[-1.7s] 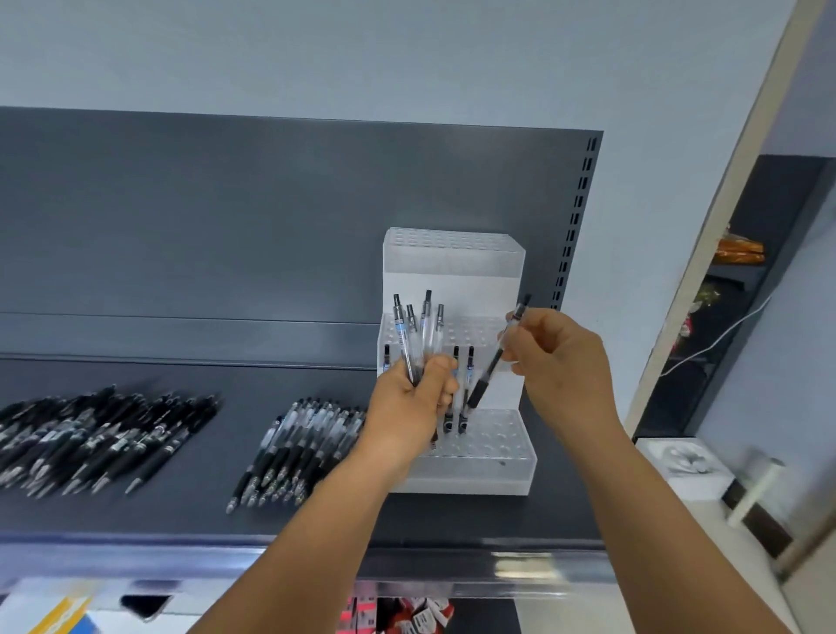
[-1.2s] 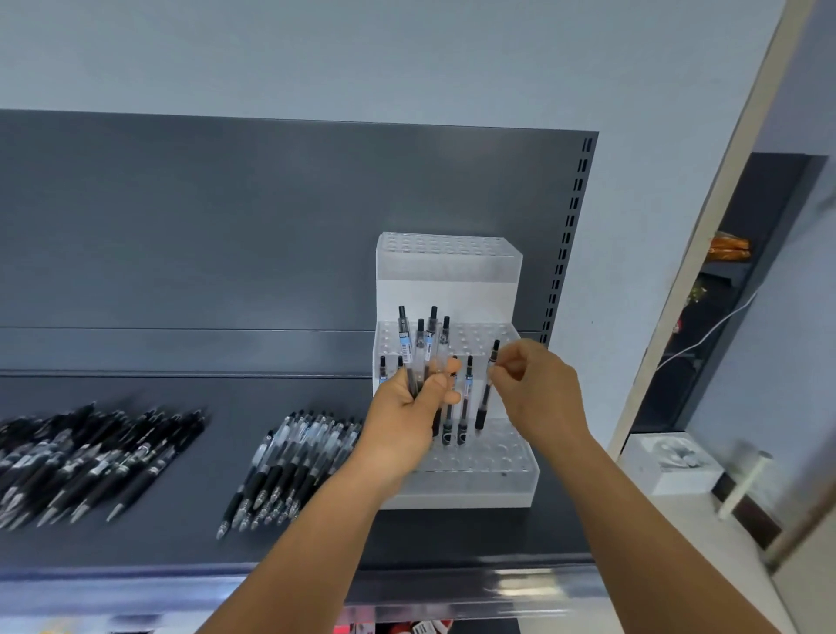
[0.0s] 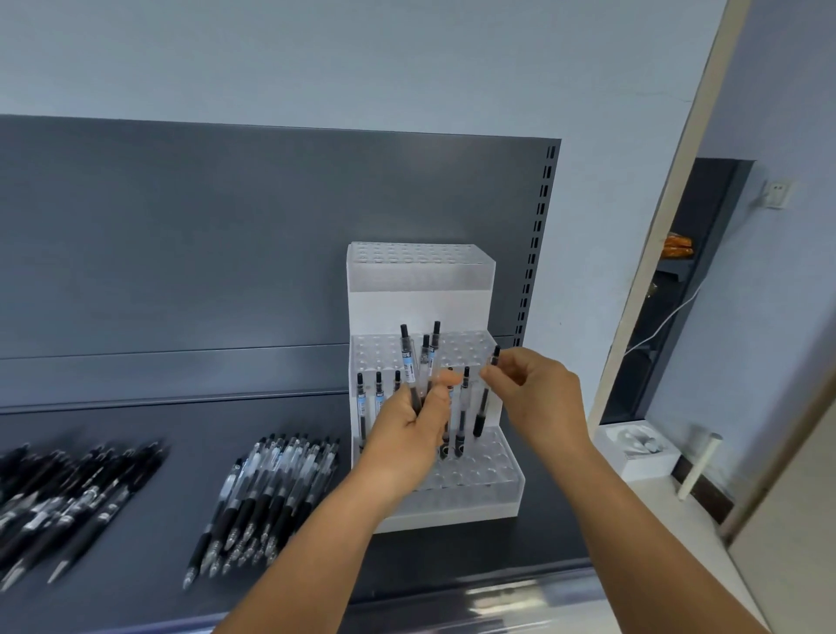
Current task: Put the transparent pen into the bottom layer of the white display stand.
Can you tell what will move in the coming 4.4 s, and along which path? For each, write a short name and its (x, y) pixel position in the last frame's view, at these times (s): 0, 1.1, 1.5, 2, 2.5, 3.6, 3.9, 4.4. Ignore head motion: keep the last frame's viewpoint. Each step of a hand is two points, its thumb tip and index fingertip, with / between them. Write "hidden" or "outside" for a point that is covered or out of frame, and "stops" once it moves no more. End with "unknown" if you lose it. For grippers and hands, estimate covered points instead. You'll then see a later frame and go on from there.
bunch of transparent pens: (421, 376) (434, 383) (437, 382) (431, 401) hidden hidden hidden hidden
transparent pen with black grip: hidden (509, 379) (494, 408) hidden hidden (496, 405) stops
transparent pen with black grip: hidden hidden hidden (453, 413) (395, 399) hidden hidden hidden
transparent pen with black grip: hidden hidden hidden hidden (324, 394) (349, 429) (385, 396) (380, 430)
left hand: (443, 380)/(464, 376) (455, 384)/(475, 381) (445, 393)/(467, 396) (454, 412)/(484, 429) (336, 390)/(332, 422) (367, 444)/(357, 447) (341, 436)/(352, 418) (325, 467)/(335, 454)
right hand: (486, 363)/(495, 379) (513, 352)/(516, 342) (493, 382)/(498, 383) (451, 380)/(448, 388) (400, 378)/(403, 397) (340, 401)/(343, 416) (387, 367)/(393, 395) (372, 403)/(393, 423)

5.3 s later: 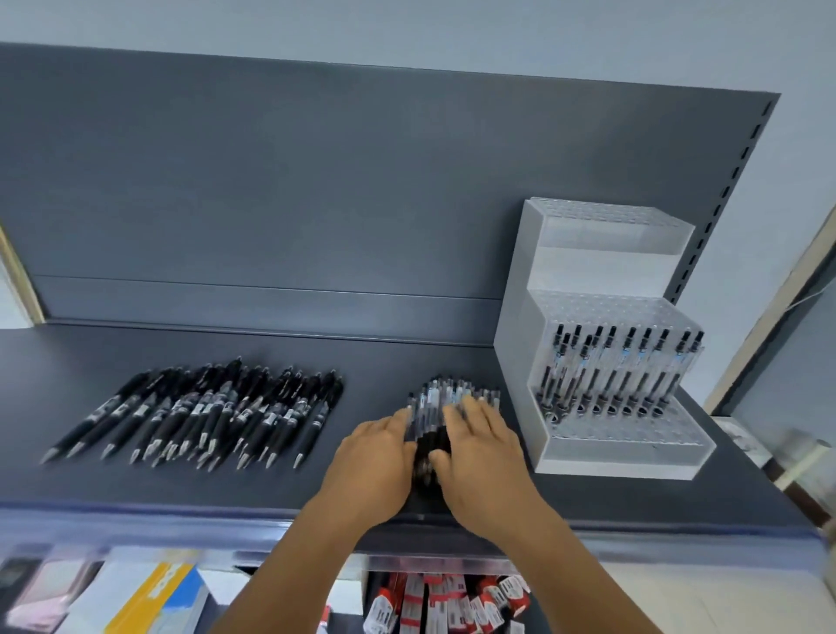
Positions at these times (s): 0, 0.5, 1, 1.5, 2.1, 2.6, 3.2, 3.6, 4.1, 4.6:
bunch of transparent pens: hidden (386, 421) (377, 421) (366, 393) (457, 346) (531, 338) (541, 336) (551, 345) (552, 317) (558, 311)
transparent pen with black grip: hidden hidden hidden hidden (476, 359) (592, 341) (597, 369) (586, 379) hidden hidden
left hand: (413, 432)/(406, 395) (373, 433)/(382, 413) (375, 422)/(367, 407) (382, 390)/(390, 382) (471, 354)/(491, 338) (544, 349)/(561, 342) (557, 341)/(576, 331) (561, 343)/(584, 338) (559, 316)/(583, 307) (571, 307)/(590, 295)
right hand: (432, 440)/(446, 392) (389, 449)/(398, 404) (383, 431)/(382, 406) (402, 395)/(383, 372) (467, 332)/(445, 328) (599, 311)/(599, 302) (596, 343)/(605, 350) (584, 348)/(594, 350) (555, 379)/(581, 350) (585, 388)/(577, 345)

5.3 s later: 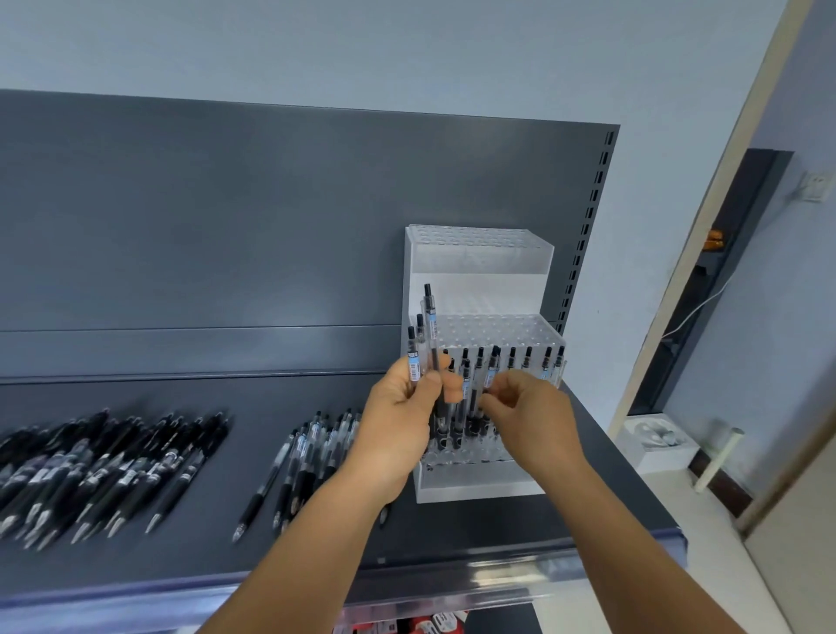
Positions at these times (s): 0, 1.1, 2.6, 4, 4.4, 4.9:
bunch of transparent pens: (428, 363) (445, 375) hidden hidden hidden hidden
transparent pen with black grip: hidden hidden (471, 389) (532, 403) hidden hidden
left hand: (434, 369)/(455, 360) (459, 375)/(471, 355) (491, 384)/(480, 369) (483, 436)/(473, 424) (384, 454)/(383, 408) (273, 492)/(273, 445)
right hand: (484, 392)/(486, 398) (506, 363)/(523, 389) (509, 374)/(512, 381) (528, 389)/(544, 397) (417, 431)/(419, 399) (287, 498)/(307, 442)

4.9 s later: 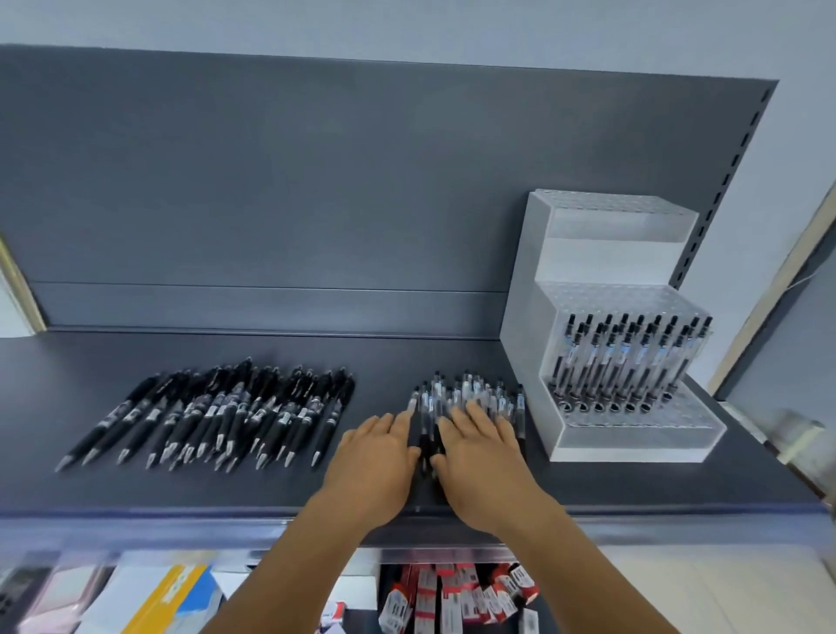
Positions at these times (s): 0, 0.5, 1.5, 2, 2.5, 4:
bunch of transparent pens: hidden (390, 412) (396, 400) (475, 379) (504, 362) (534, 345)
left hand: (416, 441)/(406, 400) (380, 437)/(385, 411) (404, 379)/(410, 375) (485, 376)/(492, 363) (524, 351)/(525, 351) (553, 342)/(559, 333)
right hand: (432, 447)/(441, 398) (404, 461)/(402, 421) (419, 399)/(394, 380) (476, 352)/(480, 353) (603, 299)/(600, 310) (635, 325)/(630, 319)

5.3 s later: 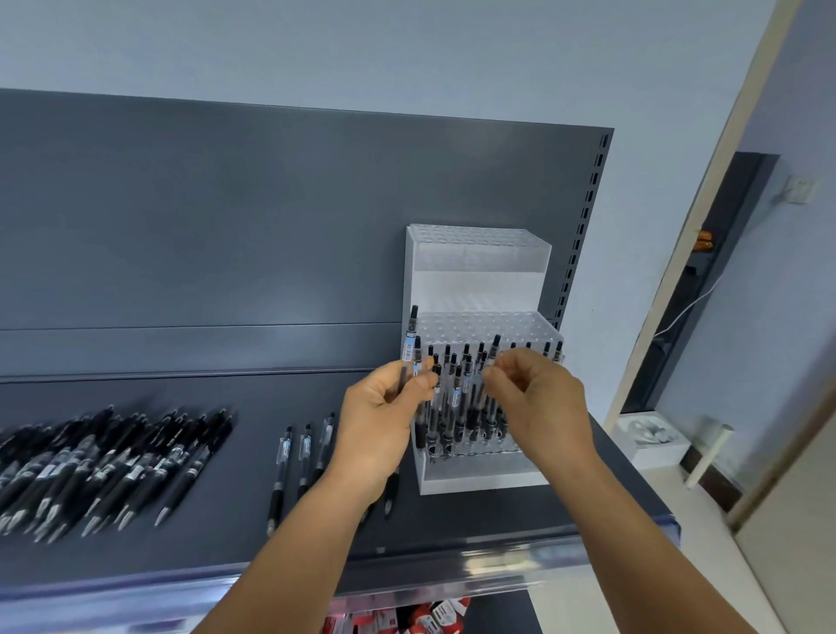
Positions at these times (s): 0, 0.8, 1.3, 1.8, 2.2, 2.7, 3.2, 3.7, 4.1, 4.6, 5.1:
bunch of transparent pens: (411, 370) (455, 359) hidden hidden hidden hidden hidden hidden hidden hidden hidden
transparent pen with black grip: hidden (465, 396) (509, 372) (493, 399) hidden hidden hidden hidden hidden hidden hidden
transparent pen with black grip: hidden hidden (447, 356) (464, 369) (495, 385) (511, 396) hidden hidden hidden hidden hidden
bunch of transparent pens: hidden hidden hidden hidden hidden hidden hidden hidden (277, 462) (268, 463) (260, 458)
left hand: (429, 375)/(438, 358) (474, 368)/(491, 357) (456, 367)/(483, 358) (469, 388)/(477, 367) (508, 400)/(507, 397) (432, 405)/(442, 408) (392, 431)/(395, 416) (295, 477)/(295, 437) (264, 490)/(275, 456) (256, 483)/(263, 442) (248, 461)/(273, 449)
right hand: (490, 364)/(486, 376) (464, 361)/(461, 347) (513, 348)/(511, 345) (489, 377)/(494, 378) (496, 374)/(499, 381) (511, 377)/(512, 384) (495, 399)/(514, 388) (322, 482)/(330, 438) (286, 514)/(287, 452) (282, 511)/(288, 451) (254, 471)/(262, 472)

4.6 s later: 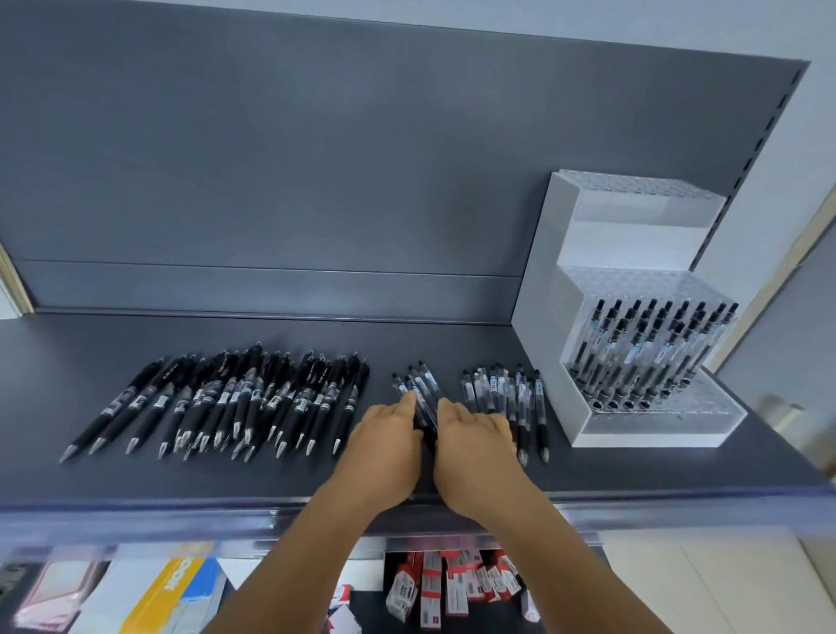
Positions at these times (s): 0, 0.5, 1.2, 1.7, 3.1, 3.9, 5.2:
bunch of transparent pens: (423, 405) (414, 401) (461, 364) (603, 348) (718, 321) (735, 333) (727, 327)
transparent pen with black grip: hidden hidden hidden hidden (734, 336) (767, 352) hidden
left hand: (416, 423)/(412, 385) (405, 402)/(424, 393) (475, 365)/(496, 352) (626, 347)/(644, 338) (732, 327)/(757, 311) (741, 341)/(770, 323) (734, 338)/(763, 327)
right hand: (445, 451)/(441, 396) (410, 412)/(414, 414) (472, 341)/(467, 333) (648, 318)/(653, 330) (716, 324)/(725, 332) (765, 336)/(723, 293) (716, 340)/(720, 348)

